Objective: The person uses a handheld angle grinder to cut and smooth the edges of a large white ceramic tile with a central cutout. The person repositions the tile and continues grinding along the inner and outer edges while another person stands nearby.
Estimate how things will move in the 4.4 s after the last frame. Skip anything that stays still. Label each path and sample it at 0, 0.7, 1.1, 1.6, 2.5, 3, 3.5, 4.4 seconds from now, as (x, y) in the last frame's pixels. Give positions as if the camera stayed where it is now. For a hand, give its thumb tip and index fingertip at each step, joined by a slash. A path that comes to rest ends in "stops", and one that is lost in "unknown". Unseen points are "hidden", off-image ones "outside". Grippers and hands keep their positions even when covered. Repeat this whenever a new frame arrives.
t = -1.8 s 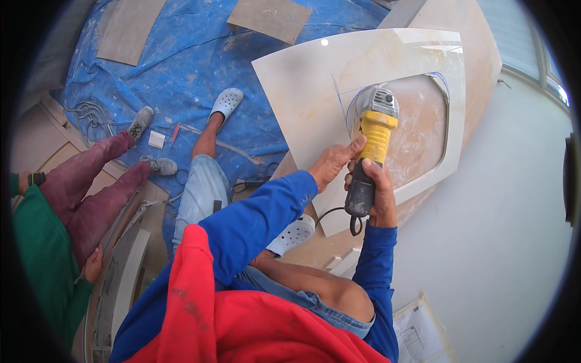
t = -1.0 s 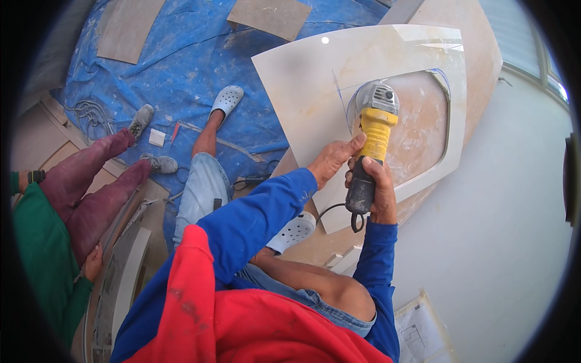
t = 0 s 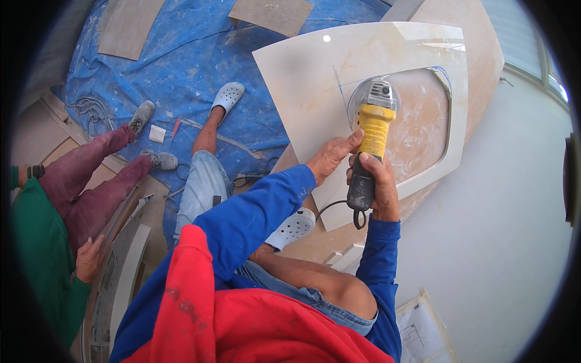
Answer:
yellow angle grinder: (372, 134) (372, 138) (380, 147) (386, 151) (374, 166) (368, 177) (369, 175) (375, 175)
large white tile with cutout: (334, 108) (334, 108) (334, 108) (334, 108) (334, 108) (334, 108) (334, 108) (324, 74)
left hand: (358, 129)/(362, 156) (360, 132)/(370, 148) (367, 143)/(371, 161) (375, 150)/(370, 154) (378, 193)/(368, 180) (371, 198)/(365, 187) (373, 193)/(365, 181) (276, 48)/(264, 27)
right hand: (363, 155)/(357, 148) (363, 155)/(357, 150) (369, 165)/(364, 160) (371, 171)/(372, 161) (346, 181)/(364, 169) (337, 197)/(354, 186) (339, 193)/(355, 186) (350, 185)/(362, 179)

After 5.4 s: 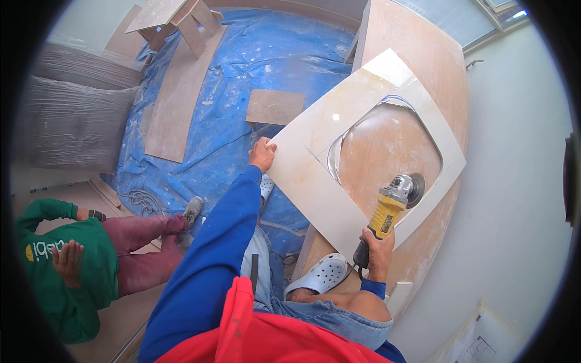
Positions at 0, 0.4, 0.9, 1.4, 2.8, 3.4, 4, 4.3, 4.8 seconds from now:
yellow angle grinder: (386, 215) (384, 214) (382, 211) (381, 212) (327, 176) stops
large white tile with cutout: (322, 138) (322, 130) (323, 129) (357, 137) stops
left hand: (274, 145)/(270, 143) (265, 146)/(261, 145) (264, 152)/(261, 150) (333, 202)/(329, 201) (327, 177)/(323, 180) stops
right hand: (365, 229)/(376, 223) (364, 229)/(375, 223) (362, 225)/(373, 220) (365, 227)/(369, 222) (306, 179)/(321, 189) stops

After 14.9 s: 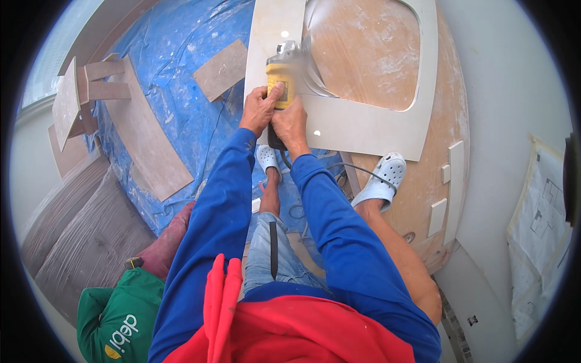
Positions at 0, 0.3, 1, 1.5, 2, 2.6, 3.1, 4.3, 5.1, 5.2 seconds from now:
right hand: (263, 101)/(283, 98) (262, 101)/(283, 97) (261, 102)/(282, 98) (267, 107)/(290, 104) (269, 108)/(292, 104) (268, 106)/(291, 102) (269, 108)/(292, 103) stops

